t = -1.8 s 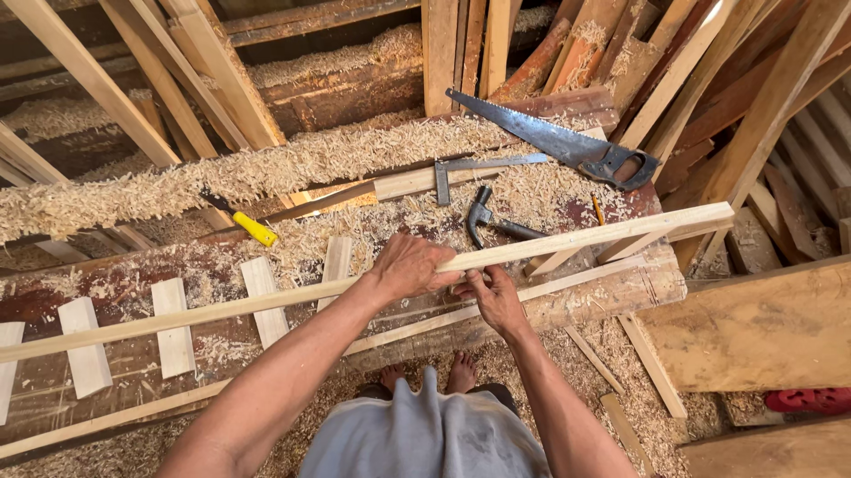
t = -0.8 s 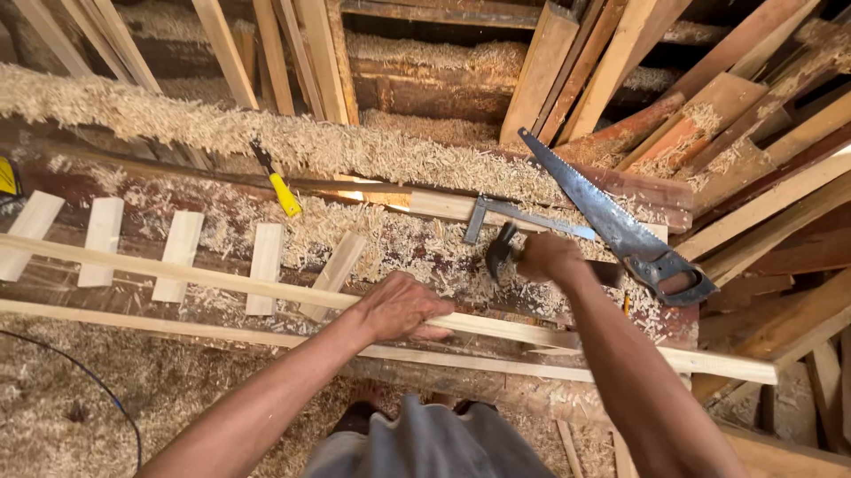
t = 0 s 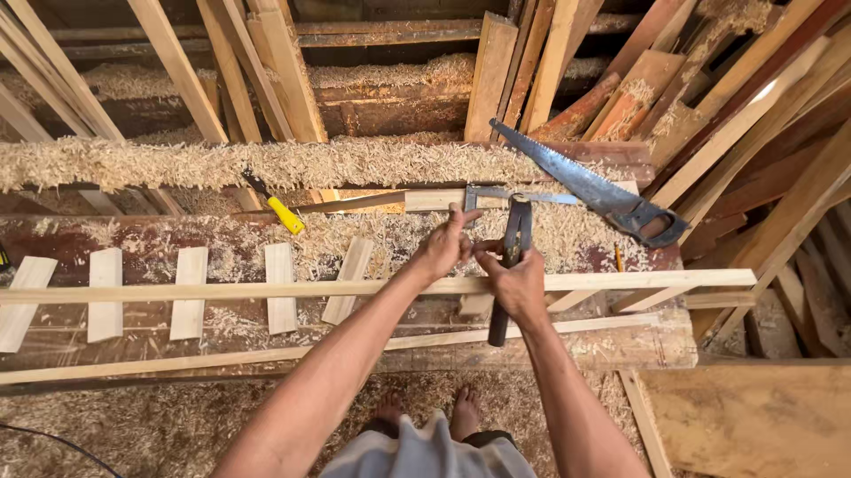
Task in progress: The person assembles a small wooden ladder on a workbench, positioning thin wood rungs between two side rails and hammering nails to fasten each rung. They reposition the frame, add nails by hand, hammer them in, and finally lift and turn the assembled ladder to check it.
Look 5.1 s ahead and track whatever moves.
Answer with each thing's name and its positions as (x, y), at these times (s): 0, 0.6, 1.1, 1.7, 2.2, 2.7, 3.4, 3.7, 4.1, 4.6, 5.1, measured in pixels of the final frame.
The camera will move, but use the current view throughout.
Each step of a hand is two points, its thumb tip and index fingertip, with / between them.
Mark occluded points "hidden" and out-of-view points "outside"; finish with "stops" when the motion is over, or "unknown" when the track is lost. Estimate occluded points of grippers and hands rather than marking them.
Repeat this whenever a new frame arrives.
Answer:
claw hammer: (512, 252) (511, 244) (512, 246) (517, 245) (518, 296) (527, 296) (527, 309) (529, 311) (573, 297) (618, 308) (573, 311)
small metal nail: hidden hidden (471, 238) (476, 273) hidden hidden (481, 279) (480, 286) (480, 286) (480, 286) hidden
left hand: (455, 208)/(481, 216) (473, 225)/(472, 210) (466, 234)/(469, 231) (470, 270)/(475, 270) (474, 270)/(477, 274) (474, 280)/(481, 277) (468, 283)/(471, 273) (461, 292)/(443, 285) (470, 291)/(444, 287) (470, 297)/(450, 294) (474, 299)/(452, 295)
right hand: (481, 253)/(481, 253) (473, 246)/(476, 247) (482, 239)/(491, 241) (494, 240)/(498, 242) (511, 289)/(520, 285) (518, 289)/(529, 283) (517, 302)/(527, 294) (519, 304)/(531, 295) (555, 304)/(558, 289) (586, 324)/(578, 317) (561, 316)/(552, 316)

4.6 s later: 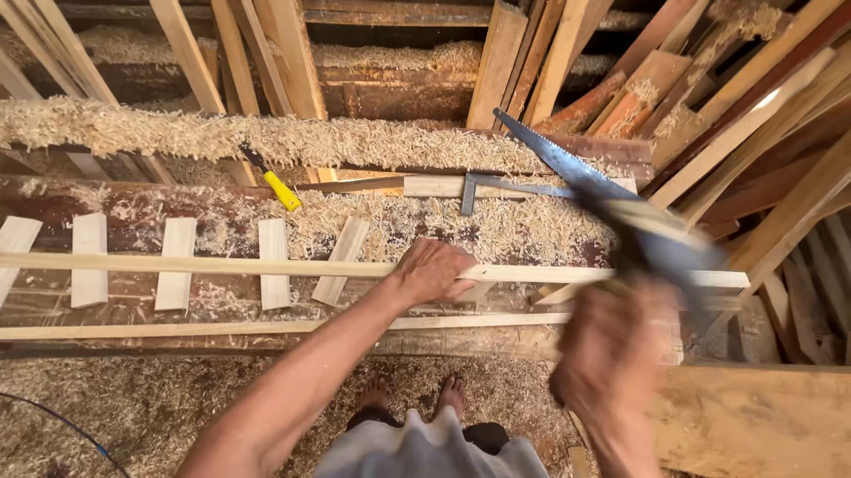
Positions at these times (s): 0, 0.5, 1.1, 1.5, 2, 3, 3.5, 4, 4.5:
long wooden ladder rail with attached rungs: (364, 268) (366, 273) (367, 289) (367, 289) (372, 308) (395, 295) (431, 278) (425, 276) (426, 274)
claw hammer: (638, 279) (586, 285) (529, 262) (525, 265) (446, 219) (443, 244) stops
short wooden rung: (475, 291) (475, 291) (475, 291) (475, 291) hidden hidden (541, 310) stops
short wooden rung: (340, 259) (340, 259) (340, 259) (340, 259) (340, 259) (431, 183) (482, 333) (453, 294) (452, 295)
left hand: (470, 280)/(449, 276) (474, 283)/(451, 277) (484, 260)/(477, 262) (379, 227)/(383, 233) (396, 323)/(379, 303) (422, 321)/(413, 303) (431, 288)/(419, 282) (437, 291)/(425, 284) (436, 296)/(444, 279)
right hand: (597, 301)/(586, 296) (569, 294)/(558, 296) (519, 258)/(529, 255) (518, 256)/(522, 267) (452, 232)/(455, 217) (427, 176)/(458, 168) (485, 343)/(480, 325) (450, 298)/(444, 293) (449, 299)/(445, 291)

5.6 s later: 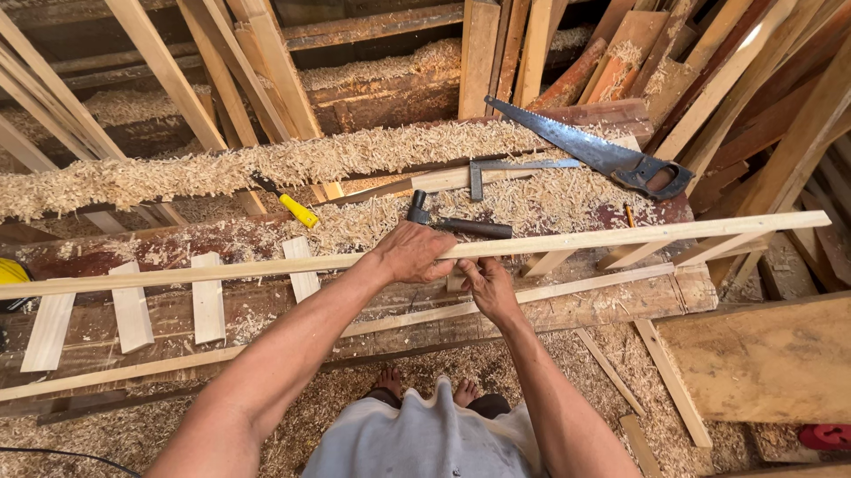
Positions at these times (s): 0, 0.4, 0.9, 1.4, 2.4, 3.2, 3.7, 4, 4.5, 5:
claw hammer: (449, 223) (449, 223) (449, 223) (449, 223) (449, 223) (449, 223) (449, 223) (449, 228) (446, 226) (499, 169)
small metal nail: hidden hidden hidden hidden hidden (465, 224) (465, 251) (464, 256) hidden hidden
left hand: (449, 261)/(434, 258) (448, 261)/(435, 254) (452, 262)/(435, 259) (456, 272)/(438, 264) (458, 269)/(441, 265) (461, 226)/(463, 223) (460, 255)/(465, 256) (457, 257)/(463, 259) (450, 255)/(461, 254) (465, 249)/(469, 251)
right hand: (459, 262)/(460, 269) (462, 262)/(461, 268) (464, 266)/(465, 275) (454, 290)/(456, 285) (476, 224)/(477, 232) (472, 227)/(467, 225) (482, 184)/(479, 186) (468, 243)/(473, 230) (472, 242)/(465, 229) (500, 199)/(509, 185)

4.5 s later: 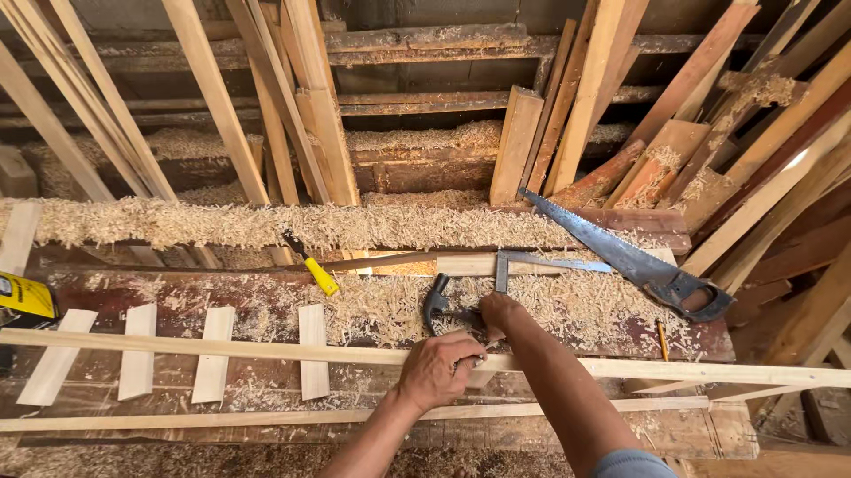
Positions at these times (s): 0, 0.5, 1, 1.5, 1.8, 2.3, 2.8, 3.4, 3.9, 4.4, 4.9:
long wooden ladder rail with attached rungs: (441, 360) (443, 359) (445, 355) (444, 349) (442, 348) (441, 348) (442, 345) (440, 342) (439, 350) (443, 354) (445, 356)
claw hammer: (465, 315) (487, 360) (498, 472) (510, 451) (520, 447) (514, 462) outside (538, 469) (494, 447) (507, 423) (527, 443)
left hand: (467, 355)/(478, 356) (484, 352)/(488, 354) (484, 349)/(486, 354) (482, 349)/(486, 346) (420, 271)/(428, 296) (473, 356)/(468, 343) (474, 357)/(450, 349) (471, 354)/(456, 348) (475, 370)/(463, 363) (498, 371)/(467, 355) (500, 374)/(465, 365)
right hand: (491, 335)/(484, 318) (529, 322)/(540, 306) (529, 424)/(534, 395) (530, 410)/(541, 385) (528, 405)/(542, 385) (526, 408)/(539, 385) (538, 468)/(538, 429) (541, 424)/(544, 431) (522, 395)/(528, 387) (527, 400)/(527, 389) (546, 401)/(545, 388)

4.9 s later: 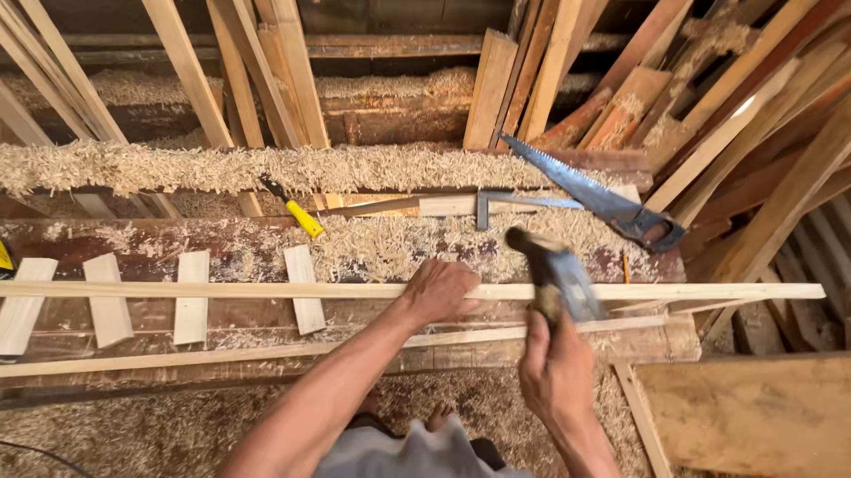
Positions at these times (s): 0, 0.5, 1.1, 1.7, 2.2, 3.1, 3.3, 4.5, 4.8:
long wooden ladder rail with attached rungs: (432, 291) (435, 288) (434, 289) (409, 286) (409, 286) (409, 280) (408, 283) (413, 291) (411, 295)
claw hammer: (549, 299) (522, 305) (547, 236) (552, 226) (554, 228) (553, 225) (552, 228) (447, 247) (447, 247)
short wooden rung: (565, 302) (568, 303) (575, 300) (583, 297) (583, 294) (582, 289) (582, 290) (552, 292) (549, 291)
left hand: (485, 302)/(452, 297) (485, 297)/(469, 290) (470, 252)/(465, 268) (361, 211)/(371, 228) (351, 218)/(361, 219) (392, 259)/(385, 276) (367, 233)/(374, 241) (400, 273)/(377, 294) (401, 269)/(378, 293)
right hand: (534, 313)/(531, 304) (522, 322)/(524, 326) (540, 238)/(540, 236) (549, 230)/(538, 243) (557, 229)/(544, 242) (555, 225)/(542, 238) (552, 226)/(541, 241) (436, 307)/(433, 314) (404, 318)/(409, 324)

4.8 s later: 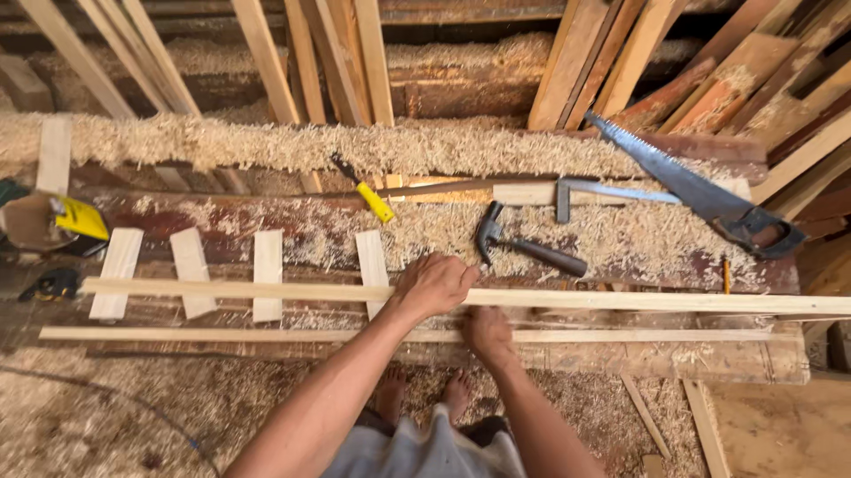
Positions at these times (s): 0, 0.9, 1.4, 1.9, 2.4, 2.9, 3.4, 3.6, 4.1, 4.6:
long wooden ladder rail with attached rungs: (485, 297) (471, 283) (465, 286) (477, 294) (477, 291) (484, 288) (466, 288) (466, 288) (511, 291) (499, 279)
short wooden rung: (648, 309) (640, 307) (632, 305) (631, 305) (630, 305) (637, 304) (637, 303) (637, 303) (644, 308) (655, 315)
short wooden rung: (374, 272) (374, 272) (374, 272) (367, 254) (395, 257) (442, 292) (450, 289) (456, 292) (468, 289) (515, 353)
left hand: (473, 267)/(449, 291) (460, 239)/(464, 241) (429, 270)/(428, 269) (438, 297)/(426, 285) (441, 290)/(423, 285) (442, 287)/(423, 282) (372, 212)/(396, 240) (398, 217)/(404, 243) (424, 306)/(403, 299) (417, 287)/(417, 271)
right hand: (467, 313)/(471, 319) (476, 250)/(473, 245) (485, 262)/(482, 257) (403, 285)/(398, 290) (398, 283)/(401, 285) (467, 277)/(448, 281) (465, 272)/(460, 270) (470, 274)/(464, 272) (467, 277)/(447, 281) (483, 348)/(506, 339)

